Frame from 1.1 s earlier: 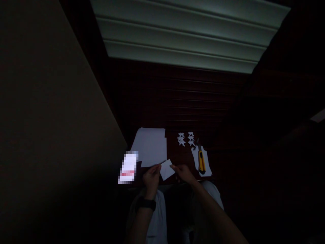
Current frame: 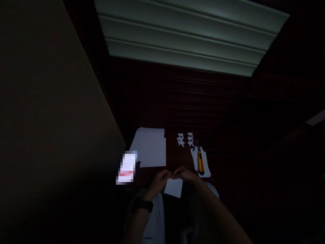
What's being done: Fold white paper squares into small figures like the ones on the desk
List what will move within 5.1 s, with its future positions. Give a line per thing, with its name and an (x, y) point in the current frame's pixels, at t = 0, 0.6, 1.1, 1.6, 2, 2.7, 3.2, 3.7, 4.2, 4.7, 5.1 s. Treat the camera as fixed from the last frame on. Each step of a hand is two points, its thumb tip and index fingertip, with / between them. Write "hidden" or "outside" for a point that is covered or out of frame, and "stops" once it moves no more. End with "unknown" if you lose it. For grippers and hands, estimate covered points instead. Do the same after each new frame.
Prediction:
small folded white paper: (174, 187) (171, 182) (170, 175) (173, 174) (173, 179) (175, 181) (177, 178) (173, 182) (174, 178) stops
left hand: (172, 173)/(171, 178) (169, 170)/(169, 174) (166, 167)/(166, 171) (168, 170)/(169, 171) (169, 170)/(170, 172) (169, 174)/(171, 177) (169, 171)/(171, 174) (168, 171)/(168, 176) (167, 169)/(168, 173) (168, 171)/(170, 171) (170, 173)/(172, 174)
right hand: (173, 177)/(175, 178) (178, 174)/(180, 178) (181, 166)/(178, 169) (176, 164)/(176, 169) (173, 168)/(173, 171) (173, 169)/(175, 172) (178, 165)/(178, 170) (178, 174)/(177, 177) (177, 169)/(177, 168) (178, 168)/(177, 172) (174, 167)/(174, 167)

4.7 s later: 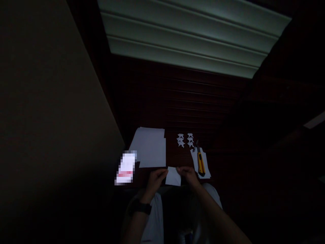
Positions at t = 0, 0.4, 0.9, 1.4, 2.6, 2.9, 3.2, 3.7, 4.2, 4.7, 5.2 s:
small folded white paper: (173, 176) (174, 177) (177, 170) (170, 169) (167, 171) (167, 170) (165, 170) (166, 170) (169, 170) (171, 171) (174, 171)
left hand: (168, 171)/(169, 172) (170, 174)/(172, 175) (169, 173)/(171, 173) (165, 169)/(166, 171) (163, 167)/(166, 168) (162, 167)/(170, 167) (160, 166)/(167, 166) (160, 168)/(166, 164) (162, 171)/(164, 163) (164, 175)/(167, 166) (168, 174)/(169, 168)
right hand: (178, 169)/(177, 173) (174, 168)/(174, 167) (180, 159)/(179, 162) (178, 163)/(177, 163) (170, 182)/(170, 160) (167, 183)/(171, 159) (167, 182)/(171, 158) (171, 177)/(173, 160) (177, 175)/(176, 160) (182, 164)/(181, 158) (178, 171)/(179, 173)

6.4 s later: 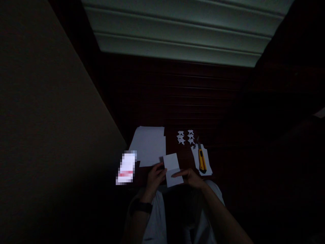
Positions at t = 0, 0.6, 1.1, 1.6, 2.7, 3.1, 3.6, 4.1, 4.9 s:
small folded white paper: (173, 169) (175, 163) (174, 170) (173, 168) (175, 173) (174, 172) (175, 174) stops
left hand: (166, 170)/(164, 163) (170, 175)/(162, 159) (170, 172)/(170, 170) (171, 173)/(171, 170) (171, 173)/(171, 171) (170, 173)/(170, 173) (171, 174)/(171, 172) (172, 175)/(172, 171) (169, 178)/(170, 171)
right hand: (179, 185)/(174, 177) (180, 168)/(177, 173) (180, 169)/(179, 172) (178, 168)/(180, 166) (177, 173)/(177, 170) (177, 176)/(175, 170) (177, 176)/(176, 171) (177, 174)/(176, 171) (182, 176)/(176, 171)

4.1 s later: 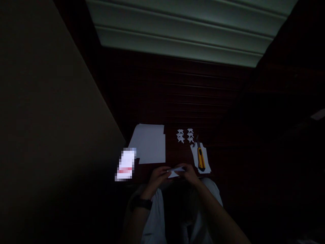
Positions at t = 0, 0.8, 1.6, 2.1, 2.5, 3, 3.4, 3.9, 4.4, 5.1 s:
right hand: (176, 171)/(176, 168) (181, 173)/(175, 169) (175, 180)/(172, 168) (175, 176)/(173, 168) (176, 172)/(174, 167) (176, 172)/(174, 168) (177, 170)/(174, 168) (177, 168)/(175, 170) (179, 170)/(176, 170) (179, 171)/(177, 164)

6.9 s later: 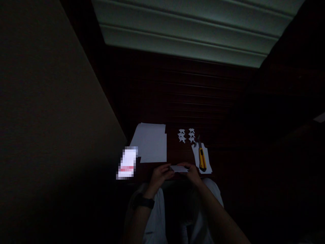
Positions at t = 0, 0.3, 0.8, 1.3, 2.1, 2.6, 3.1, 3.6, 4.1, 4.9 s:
left hand: (174, 172)/(172, 165) (174, 171)/(172, 162) (172, 170)/(171, 163) (171, 170)/(170, 165) (172, 170)/(170, 170) (172, 173)/(173, 169) (170, 171)/(170, 166) (168, 170)/(169, 164) stops
right hand: (179, 172)/(178, 166) (180, 168)/(179, 163) (178, 171)/(177, 166) (178, 172)/(177, 167) (178, 173)/(177, 167) (178, 175)/(177, 169) (176, 171)/(176, 161) (171, 172)/(175, 163) (167, 173)/(169, 167) (169, 168)/(169, 164)

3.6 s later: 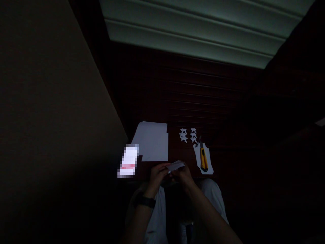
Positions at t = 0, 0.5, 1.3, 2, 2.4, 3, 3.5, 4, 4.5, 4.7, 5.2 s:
small folded white paper: (176, 167) (175, 166) (175, 166) (175, 168) (175, 166) (176, 171) (177, 174) (176, 177) (176, 160) (174, 151) (173, 139)
left hand: (170, 170)/(171, 164) (168, 170)/(170, 163) (169, 168)/(169, 162) (170, 168)/(170, 166) (168, 169)/(169, 166) (170, 169)/(172, 166) (173, 168)/(173, 167) (173, 168)/(172, 172) (174, 152)/(174, 155) (172, 144)/(172, 147) (169, 137)/(169, 138)
right hand: (173, 171)/(177, 162) (169, 172)/(170, 167) (171, 167)/(171, 164) (177, 166)/(179, 161) (179, 167)/(179, 161) (186, 157)/(181, 159) (177, 168)/(178, 163) (177, 166)/(179, 170) (176, 151)/(177, 156) (176, 143)/(177, 149) (175, 139)/(174, 136)

